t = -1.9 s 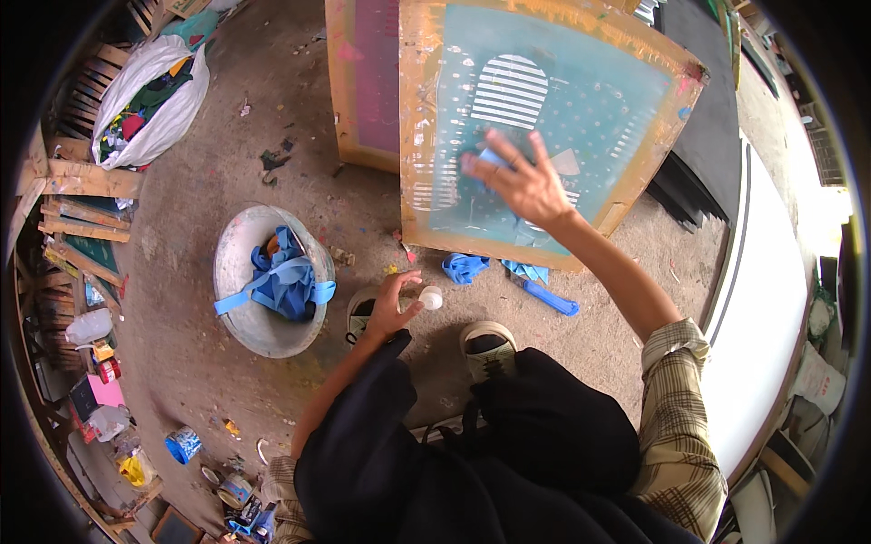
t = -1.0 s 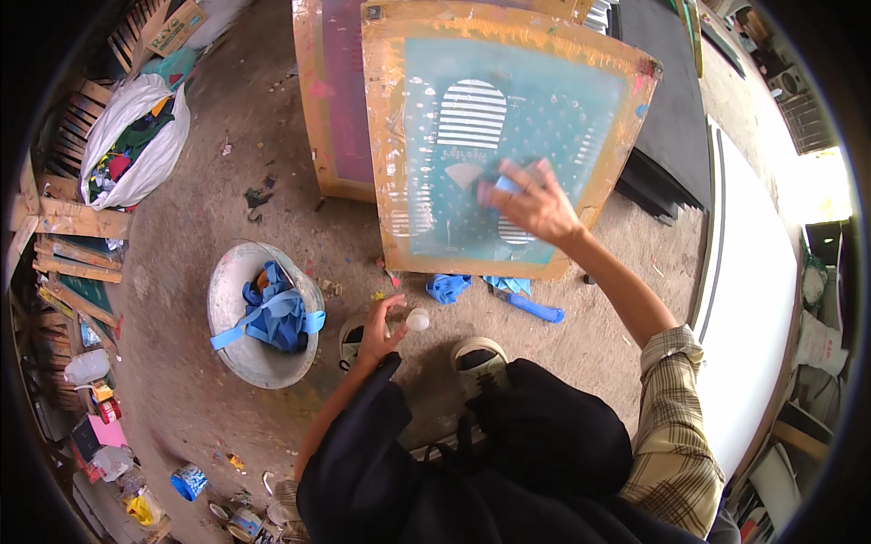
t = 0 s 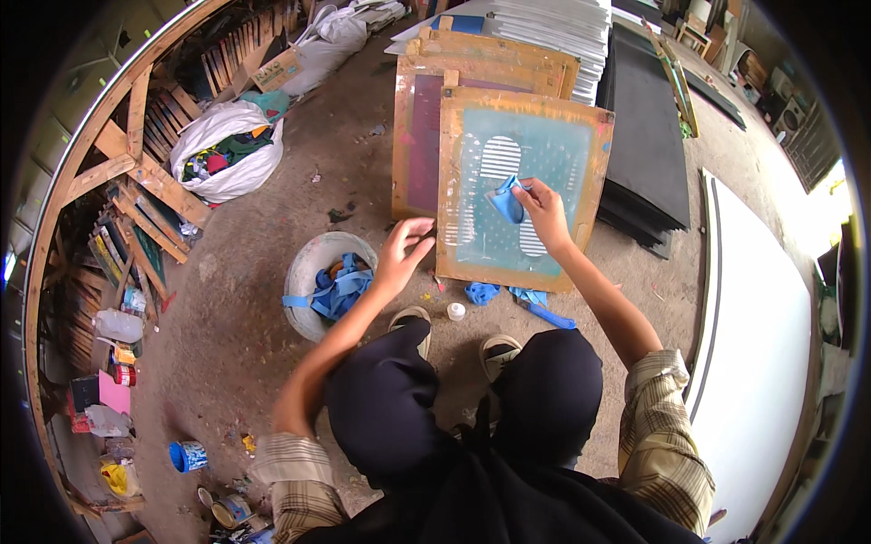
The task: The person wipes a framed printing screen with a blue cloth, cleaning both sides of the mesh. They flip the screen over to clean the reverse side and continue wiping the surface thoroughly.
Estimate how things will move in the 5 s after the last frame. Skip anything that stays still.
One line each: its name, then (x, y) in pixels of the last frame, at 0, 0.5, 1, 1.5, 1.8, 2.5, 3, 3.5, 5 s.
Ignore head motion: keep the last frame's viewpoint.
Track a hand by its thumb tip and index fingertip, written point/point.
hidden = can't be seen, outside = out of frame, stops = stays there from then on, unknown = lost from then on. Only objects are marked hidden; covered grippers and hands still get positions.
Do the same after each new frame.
light blue wiping cloth: (506, 200) (486, 248) (478, 256) (476, 256) (484, 278) (487, 293) (477, 308) (481, 315) (515, 233)
small translucent white plastic bottle: (456, 311) (456, 311) (456, 311) (456, 311) (456, 311) (470, 293) (470, 294) (474, 299) (457, 306)
left hand: (431, 242)/(429, 222) (468, 229)/(462, 231) (462, 223)/(458, 230) (481, 256)/(475, 251) (469, 289)/(461, 272) (478, 305)/(472, 286) (456, 304)/(454, 295) (461, 307)/(459, 298) (468, 310)/(462, 298)
right hand: (514, 192)/(513, 189) (507, 213)/(491, 211) (492, 240)/(488, 223) (494, 257)/(495, 249) (497, 267)/(496, 266) (490, 288)/(490, 281) (481, 300)/(484, 298) (484, 303)/(486, 302) (526, 252)/(506, 240)

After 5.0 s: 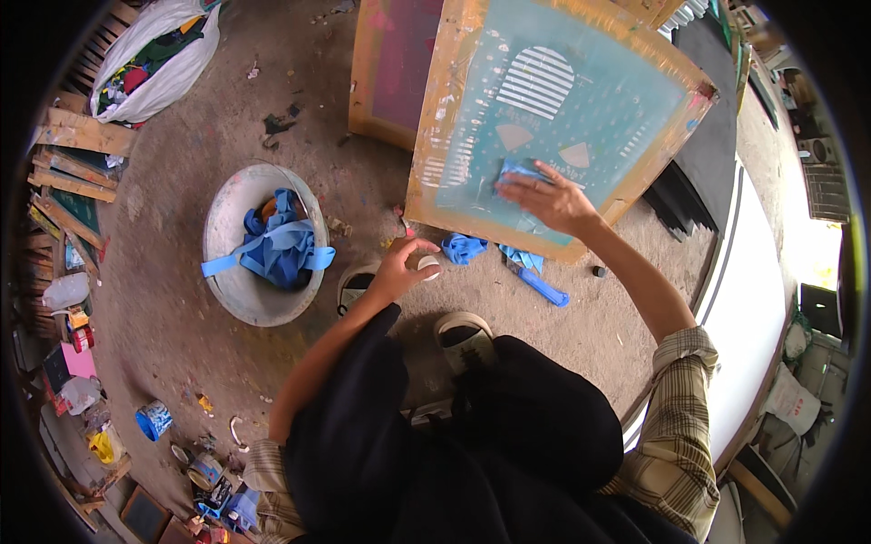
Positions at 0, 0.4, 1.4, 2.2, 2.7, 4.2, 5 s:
light blue wiping cloth: (519, 174) (540, 160) (529, 189) (510, 133) (496, 139) (510, 121) (503, 170)
left hand: (439, 271)/(433, 251) (427, 255)/(423, 241) (421, 246)/(421, 234) (418, 236)/(420, 226) (411, 233)/(413, 225) (438, 203)/(437, 185) (441, 212)/(434, 163)
right hand: (528, 202)/(505, 183) (540, 197)/(516, 176) (531, 226)/(508, 210) (511, 184)/(481, 165) (506, 181)/(476, 166) (497, 163)/(483, 130) (505, 212)/(494, 181)

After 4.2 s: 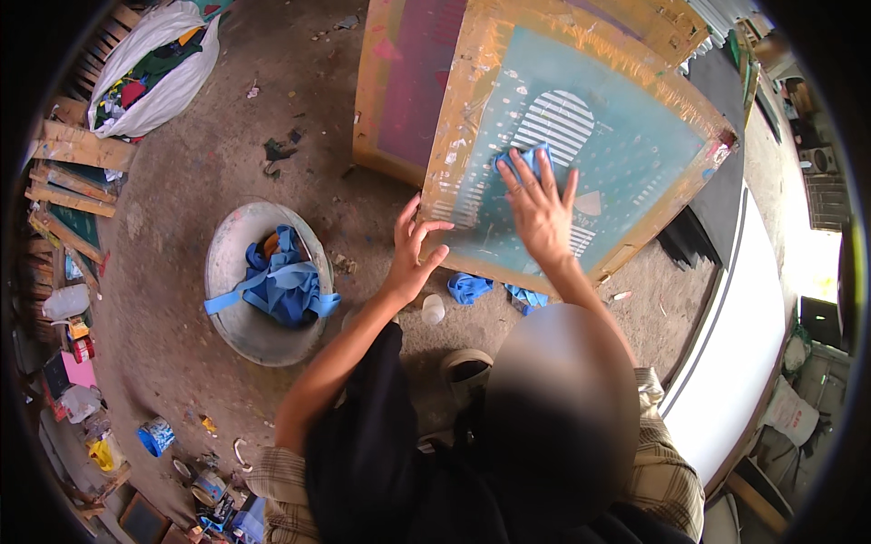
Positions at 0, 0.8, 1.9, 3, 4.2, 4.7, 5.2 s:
light blue wiping cloth: (524, 162) (514, 210) (536, 198) (499, 237) (533, 143) (568, 100) (516, 165)
left hand: (448, 249)/(447, 228) (450, 255)/(445, 206) (458, 250)/(441, 192) (450, 248)/(444, 196) (444, 258)/(438, 213) stops
right hand: (509, 204)/(495, 171) (514, 253)/(504, 223) (532, 240)/(520, 207) (519, 240)/(489, 228) (526, 183)/(510, 152) (547, 146)/(534, 112) (516, 205)/(494, 179)

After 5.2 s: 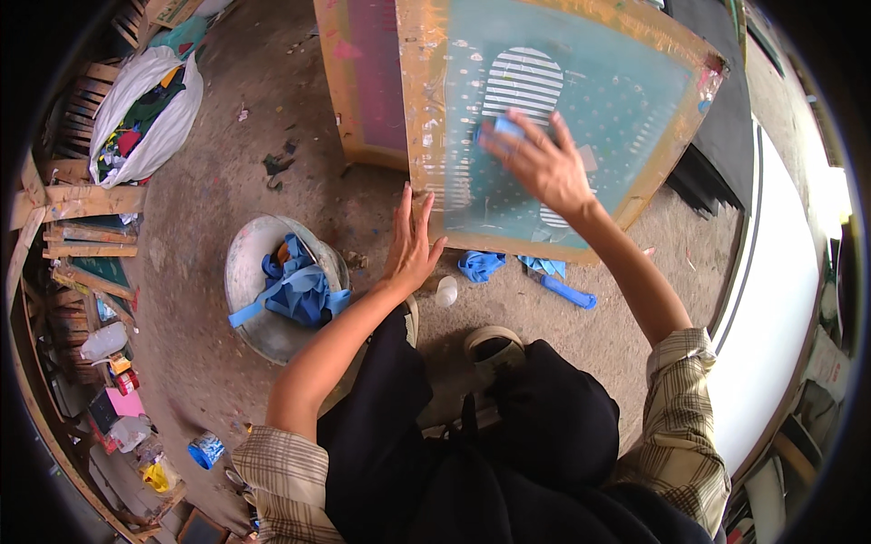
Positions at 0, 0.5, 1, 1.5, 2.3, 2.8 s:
light blue wiping cloth: (501, 132) (543, 152) (567, 197) (551, 200) (378, 307) (490, 278)
left hand: (445, 238)/(430, 192) (446, 245)/(440, 197) (433, 240)/(416, 189) (407, 284)/(369, 218) (312, 294)/(328, 290) (456, 236)/(471, 233)
right hand: (512, 172)/(480, 151) (548, 189)/(522, 166) (581, 219)/(556, 201) (569, 206)/(557, 182) (458, 278)/(456, 280) (579, 263)/(565, 271)

